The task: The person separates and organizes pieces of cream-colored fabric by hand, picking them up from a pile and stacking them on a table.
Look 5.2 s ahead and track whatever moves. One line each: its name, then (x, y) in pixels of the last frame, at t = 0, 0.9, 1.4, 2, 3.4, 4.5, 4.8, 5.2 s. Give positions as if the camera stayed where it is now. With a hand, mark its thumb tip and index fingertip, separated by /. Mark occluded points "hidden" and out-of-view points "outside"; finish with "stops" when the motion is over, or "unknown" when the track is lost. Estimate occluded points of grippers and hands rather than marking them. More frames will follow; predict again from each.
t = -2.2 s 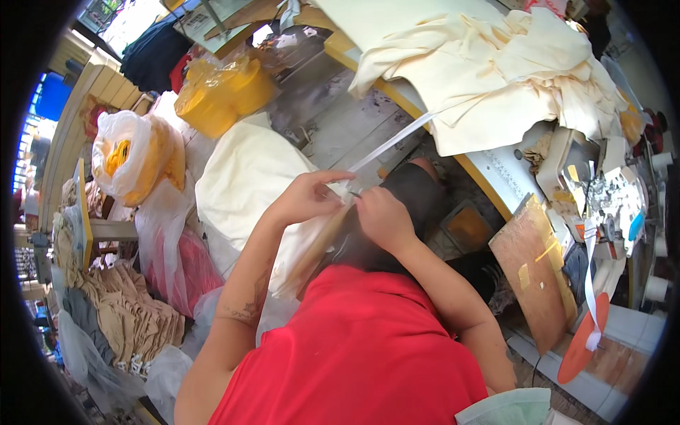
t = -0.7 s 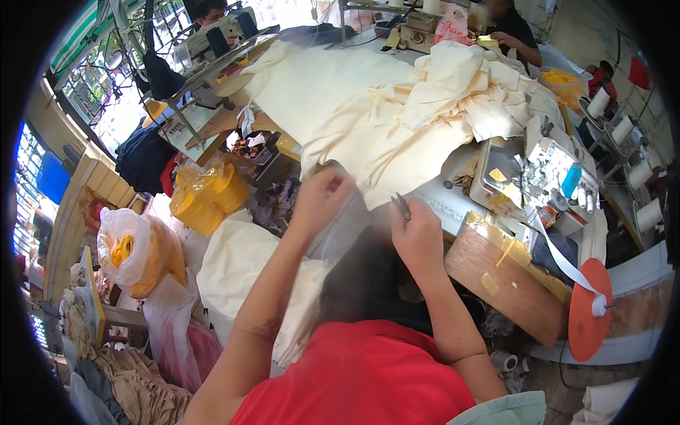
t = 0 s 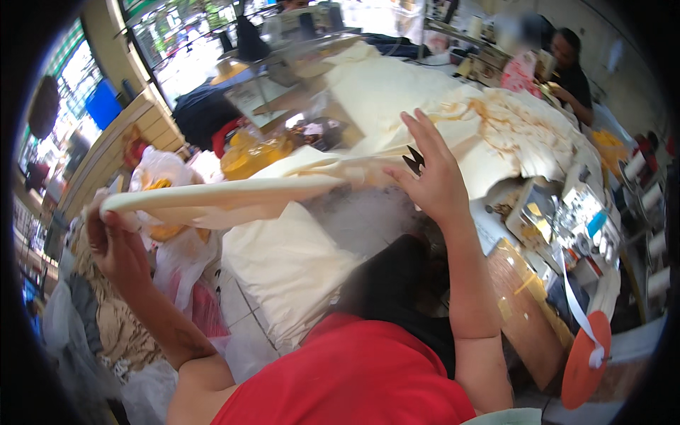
black thread snips: (414, 160) (343, 83) (356, 210) (382, 263) (456, 192) (381, 158) (321, 105) (338, 150)
cream fabric piece: (282, 191) (241, 204) (248, 222) (282, 246) (283, 295) stops
cream fabric piece: hidden hidden (414, 164) (414, 164) (370, 159) (215, 229) (233, 204) (252, 229)
left hand: (108, 215)/(113, 202) (139, 182)/(142, 179) (200, 293)/(196, 297) (344, 244)/(340, 241) (264, 213)/(259, 216) (105, 229)/(101, 216) (118, 196)/(116, 192) (221, 306)/(222, 310)
right hand: (393, 165)/(408, 118) (334, 86)/(336, 85) (348, 218)/(348, 214) (372, 270)/(383, 264) (452, 189)/(449, 170) (351, 176)/(350, 172) (303, 108)/(299, 103) (349, 238)/(339, 231)

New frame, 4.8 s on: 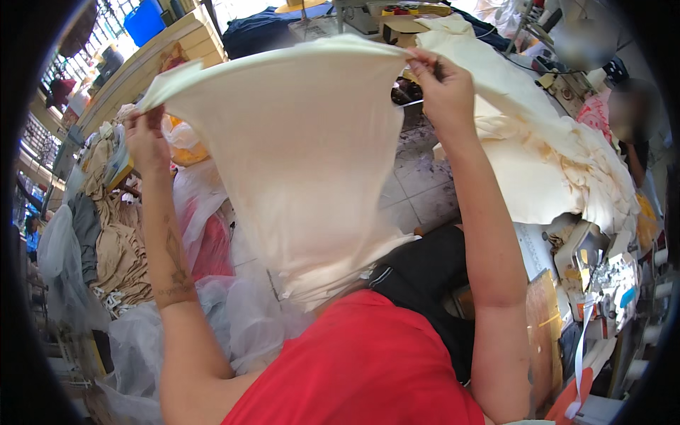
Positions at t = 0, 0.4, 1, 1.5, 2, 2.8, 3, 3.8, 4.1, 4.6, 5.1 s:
black thread snips: (438, 71) (438, 127) (432, 196) (426, 237) (413, 226) (554, 175) (559, 172) (476, 74) (420, 199) (426, 226) (431, 251)
cream fabric piece: (303, 154) (302, 181) (328, 200) (340, 199) (339, 199) (349, 238) (349, 238) (349, 238) (349, 238) hidden hidden
cream fabric piece: hidden (497, 171) (497, 171) (497, 171) (497, 171) (511, 171) (485, 162) (295, 128) (308, 194) (335, 201) (350, 198)
left hand: (144, 114)/(142, 109) (240, 255)/(240, 259) (395, 222)/(394, 217) (415, 238)/(429, 219) (411, 239)/(431, 217) (374, 187)/(379, 179) (269, 159)/(273, 144) (104, 142)/(112, 130) (209, 240)/(204, 238) (380, 222)/(378, 217) (410, 234)/(419, 226)
right hand: (416, 67)/(410, 59) (405, 219)/(397, 208) (422, 253)/(425, 244) (423, 240)/(431, 242) (413, 231)/(420, 235) (554, 180)/(558, 169) (559, 177)/(560, 163) (441, 80)/(440, 76) (412, 200)/(413, 198) (416, 253)/(419, 245) (427, 249)/(434, 251)

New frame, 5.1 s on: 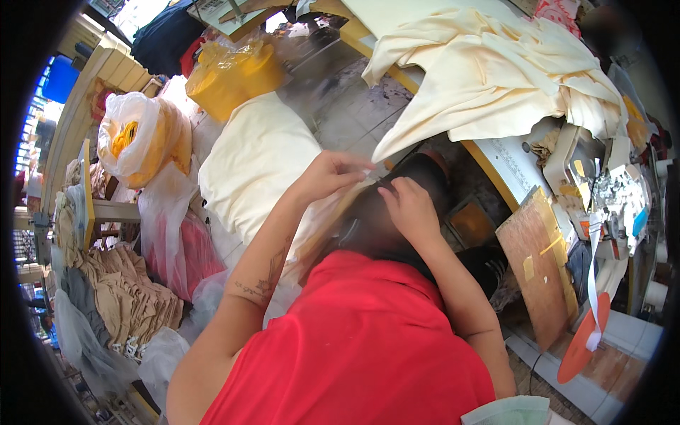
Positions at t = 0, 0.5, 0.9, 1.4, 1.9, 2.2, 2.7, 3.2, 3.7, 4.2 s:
black thread snips: (391, 191) (375, 180) (543, 87) (595, 139) (618, 97) outside (376, 111) (380, 187) (379, 181) (371, 178)
cream fabric piece: (263, 170) (262, 171) (248, 298) (248, 298) (248, 298) (248, 298) (248, 298) hidden hidden hidden
cream fabric piece: (441, 106) (441, 106) (479, 92) (293, 125) (220, 173) (227, 150) (243, 172) (260, 173) stops
left hand: (362, 178)/(369, 167) (367, 174)/(371, 157) (350, 147)/(348, 142) (56, 218)/(41, 208) (40, 237)/(40, 216) (74, 157)/(79, 144) (200, 264)/(196, 269) (306, 178)/(305, 174) (357, 177)/(366, 169) (357, 175)/(367, 162)
right hand: (385, 190)/(394, 190) (379, 190)/(389, 192) (544, 93)/(542, 72) (563, 127)/(557, 110) (571, 62)/(548, 50) outside (348, 151)/(343, 147) (375, 193)/(374, 180) (381, 187)/(389, 188) (376, 185)/(384, 188)

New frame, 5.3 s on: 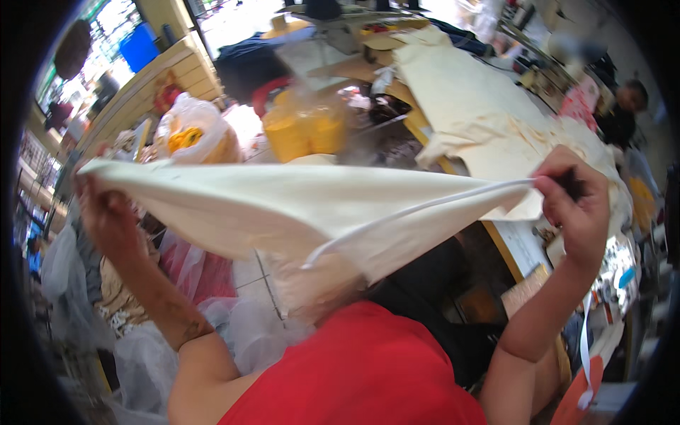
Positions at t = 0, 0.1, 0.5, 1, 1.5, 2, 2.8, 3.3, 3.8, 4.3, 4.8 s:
black thread snips: (571, 184) (566, 158) (450, 107) (444, 209) (435, 265) (410, 244) (478, 217) (470, 226) (462, 234) (483, 270) (548, 223)
cream fabric piece: (319, 207) (304, 186) (259, 150) (311, 224) (320, 216) (325, 214) (339, 216) stops
cream fabric piece: hidden hidden hidden (516, 191) (516, 191) (516, 191) (524, 192) (515, 197) (516, 195) (528, 190) (490, 206)
left hand: (90, 175)/(93, 157) (129, 154)/(137, 139) (112, 161)/(116, 152) (278, 295)/(272, 294) (405, 229)/(403, 227) (404, 249)/(417, 230) (418, 257)/(428, 247) (449, 239)/(449, 244) (450, 240)/(447, 241) (473, 225)/(492, 212) (333, 180)/(341, 185)
right hand: (538, 177)/(538, 176) (532, 145)/(527, 147) (441, 72)/(434, 75) (419, 242)/(416, 239) (427, 265)/(434, 261) (410, 249)/(417, 251) (465, 209)/(464, 218) (417, 278)/(425, 280) (459, 237)/(467, 245) (477, 265)/(486, 264) (547, 217)/(548, 184)

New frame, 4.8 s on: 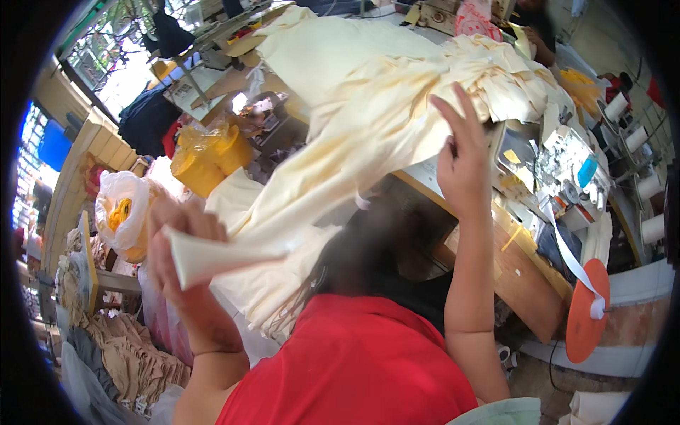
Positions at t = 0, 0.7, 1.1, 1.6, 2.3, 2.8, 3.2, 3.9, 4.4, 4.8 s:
black thread snips: (454, 149) (322, 55) (274, 135) (311, 182) (344, 224) (329, 226) (354, 217) (457, 141) (274, 75) (296, 131)
cream fabric piece: (335, 170) (212, 227) (162, 195) (254, 242) (237, 238) (229, 241) (250, 274) stops
cream fabric piece: hidden hidden hidden (354, 136) (354, 136) (354, 136) (361, 133) (280, 150) (213, 221) (201, 218)
left hand: (164, 226)/(180, 223) (112, 216)/(114, 204) (100, 293)/(98, 280) (267, 304)/(258, 304) (316, 217)/(315, 214) (318, 232)/(326, 211) (332, 215)/(329, 204) (112, 283)/(112, 276) (92, 204)/(93, 198) (147, 307)/(155, 303)
right hand: (452, 142)/(434, 106) (294, 70)/(295, 72) (247, 147)/(247, 144) (347, 228)/(344, 229) (343, 229)/(350, 224) (331, 231)/(339, 231) (351, 220)/(360, 217) (436, 135)/(423, 122) (257, 83)/(260, 88) (277, 200)/(275, 195)

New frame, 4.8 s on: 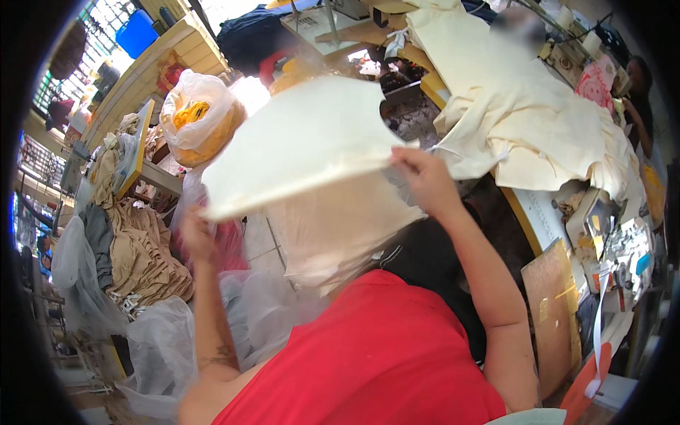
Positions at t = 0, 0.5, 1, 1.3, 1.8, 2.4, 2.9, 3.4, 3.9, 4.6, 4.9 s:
black thread snips: (447, 110) (438, 171) (428, 215) (420, 206) (423, 204) (469, 222) (503, 203) (539, 180) (464, 150) (448, 63) (429, 175)
cream fabric piece: (303, 147) (332, 193) (337, 182) stops
cream fabric piece: (478, 133) (478, 133) (478, 133) (478, 133) (478, 133) (478, 133) (498, 134) (462, 137) (276, 183) (276, 108) (299, 165)
left hand: (193, 214)/(204, 213) (356, 203)/(356, 199) (411, 200)/(412, 207) (413, 206)/(412, 211) (413, 203)/(411, 210) (455, 172)/(448, 182) (458, 175)/(445, 177) (327, 129)/(336, 127) (100, 221)/(92, 197) (129, 141)/(137, 127) (223, 224)/(227, 224)
right hand: (397, 163)/(394, 157) (418, 228)/(407, 215) (427, 221)/(431, 221) (418, 211)/(426, 216) (424, 212)/(430, 217) (464, 218)/(470, 223) (425, 182)/(423, 199) (542, 183)/(553, 151) (451, 160)/(443, 116) (428, 46)/(420, 39) (417, 174)/(415, 176)

